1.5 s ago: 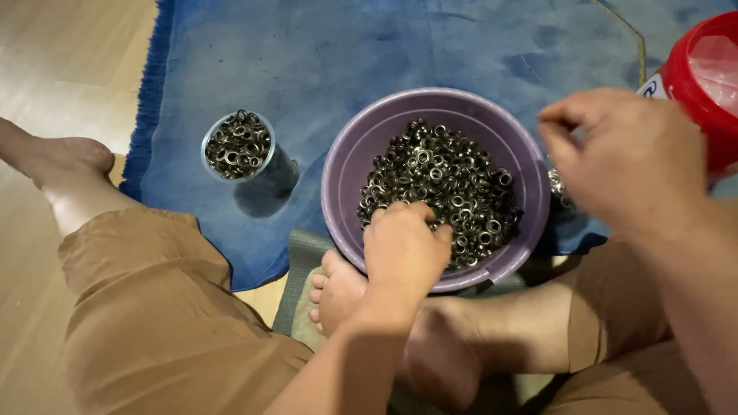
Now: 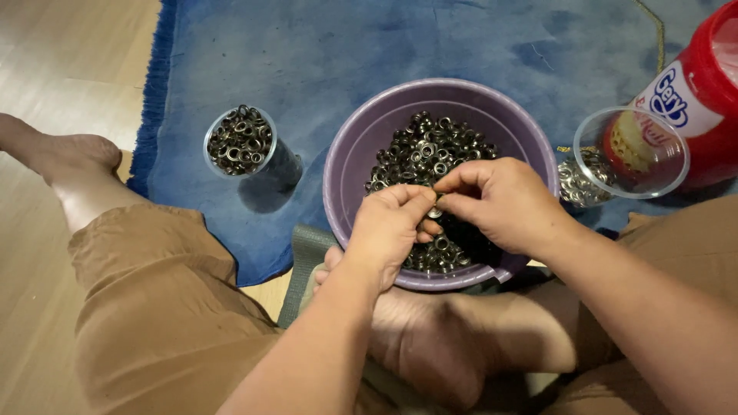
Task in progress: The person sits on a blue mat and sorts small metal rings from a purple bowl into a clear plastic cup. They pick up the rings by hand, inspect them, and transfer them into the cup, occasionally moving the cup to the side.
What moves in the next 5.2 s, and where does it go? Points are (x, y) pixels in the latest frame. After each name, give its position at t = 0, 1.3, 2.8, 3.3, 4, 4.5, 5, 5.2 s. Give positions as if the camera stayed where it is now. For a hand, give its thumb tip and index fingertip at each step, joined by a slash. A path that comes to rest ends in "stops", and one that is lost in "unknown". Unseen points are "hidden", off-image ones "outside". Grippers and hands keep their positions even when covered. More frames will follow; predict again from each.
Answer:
small metal ring: (435, 211) (414, 218) hidden hidden hidden hidden hidden hidden
left hand: (432, 194)/(437, 194) (429, 195)/(429, 184) (433, 230)/(436, 224) (426, 224)/(425, 233) (443, 223)/(433, 215) (412, 215)/(410, 208) (406, 197)/(409, 187) (410, 207)/(405, 199)
right hand: (442, 202)/(434, 191) (447, 188)/(440, 158) (446, 250)/(441, 237) (447, 227)/(442, 220) (447, 218)/(438, 215) (435, 245)/(434, 241) (416, 254)/(424, 244) (429, 235)/(434, 225)

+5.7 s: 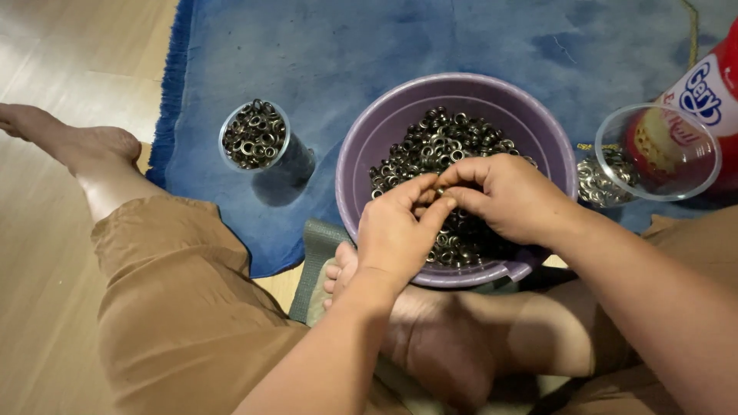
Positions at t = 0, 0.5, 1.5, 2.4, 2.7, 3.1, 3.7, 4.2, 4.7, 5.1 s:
small metal ring: hidden hidden hidden hidden hidden hidden (429, 179) (439, 189) (448, 189) (451, 196)
left hand: (450, 201)/(440, 177) (435, 194)/(430, 190) (439, 221)/(412, 195) (443, 175)/(447, 176) (444, 174)/(457, 183) (434, 214)/(420, 202) (438, 187)/(446, 184) (445, 201)/(443, 183) (453, 191)/(448, 187) (442, 185)/(437, 182)
right hand: (445, 193)/(432, 191) (454, 186)/(441, 179) (448, 199)/(442, 192) (458, 176)/(441, 159) (454, 184)/(445, 173) (468, 173)/(459, 163) (446, 192)/(430, 177) (446, 187)/(442, 187) (453, 202)/(446, 187) (463, 191)/(446, 157)

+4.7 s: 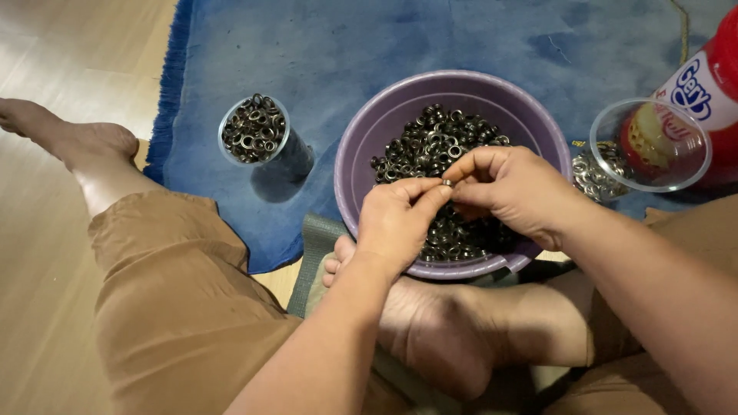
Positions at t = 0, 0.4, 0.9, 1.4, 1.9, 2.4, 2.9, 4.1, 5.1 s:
small metal ring: hidden hidden hidden hidden hidden hidden (438, 175) (444, 173) (459, 167)
left hand: (451, 186)/(447, 182) (441, 180)/(436, 177) (439, 189)/(431, 173) (432, 189)/(431, 174) (454, 195)/(400, 182) (445, 178)/(448, 178) (448, 176)/(450, 182) (441, 178)/(437, 175) (442, 208)/(445, 210)
right hand: (451, 196)/(444, 181) (462, 185)/(444, 152) (451, 173)/(445, 168) (538, 149)/(528, 140) (607, 106)/(616, 107) (467, 192)/(446, 153) (454, 186)/(446, 174) (453, 179)/(445, 167) (460, 173)/(453, 161)

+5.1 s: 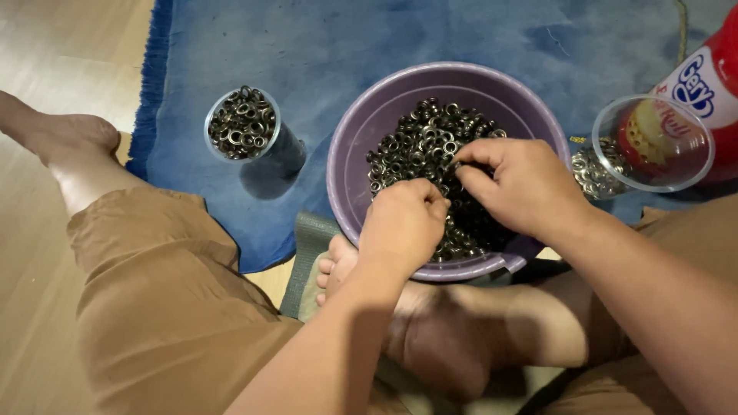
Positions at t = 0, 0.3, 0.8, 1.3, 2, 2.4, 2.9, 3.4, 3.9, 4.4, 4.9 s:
left hand: (439, 206)/(442, 207) (435, 200)/(431, 188) (431, 206)/(434, 201) (433, 182)/(432, 176) (426, 184)/(424, 165) (424, 188)/(426, 172) (434, 191)/(430, 154) (434, 188)/(430, 178) (432, 187)/(436, 173) (424, 184)/(430, 174) (434, 193)/(425, 178)
right hand: (458, 170)/(450, 158) (453, 190)/(458, 188) (462, 227)/(454, 214) (440, 193)/(426, 169) (469, 184)/(453, 156) (439, 192)/(429, 180) (448, 182)/(436, 168) (448, 172)/(451, 160) (442, 182)/(446, 166) (446, 171)/(448, 150) (470, 178)/(465, 159)

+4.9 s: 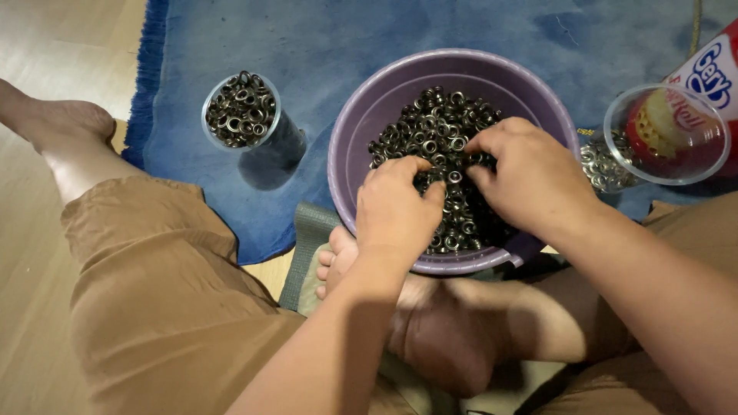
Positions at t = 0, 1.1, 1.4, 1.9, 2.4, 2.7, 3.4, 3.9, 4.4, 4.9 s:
left hand: (438, 185)/(428, 169) (436, 194)/(433, 170) (439, 193)/(436, 170) (436, 183)/(421, 148) (450, 191)/(431, 163) (441, 196)/(425, 170) (440, 190)/(415, 156) (448, 188)/(441, 165) (433, 170)/(434, 159) (430, 174)/(429, 165)
right hand: (475, 170)/(470, 151) (459, 103)/(455, 92) (452, 104)/(447, 100) (444, 158)/(442, 163) (488, 155)/(485, 158) (661, 116)/(643, 117) (496, 184)/(489, 152) (457, 178)/(446, 160) (447, 163)/(438, 153) (442, 164)/(435, 155)

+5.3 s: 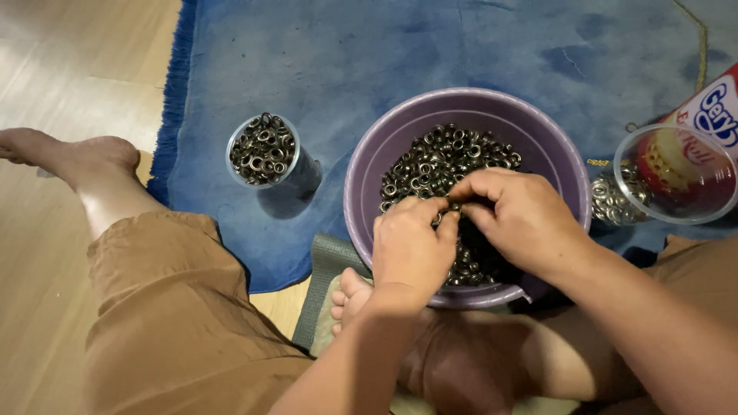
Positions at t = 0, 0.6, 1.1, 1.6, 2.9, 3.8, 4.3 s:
left hand: (450, 215)/(447, 207) (441, 216)/(440, 202) (459, 225)/(458, 236) (444, 212)/(450, 202) (450, 223)/(450, 224) (471, 255)/(467, 257) (455, 250)/(446, 233)
right hand: (460, 206)/(451, 198) (458, 270)/(448, 249) (493, 167)/(486, 164) (482, 202)/(478, 193) (476, 215)/(471, 209) (485, 225)/(480, 226) (473, 273)/(457, 244)

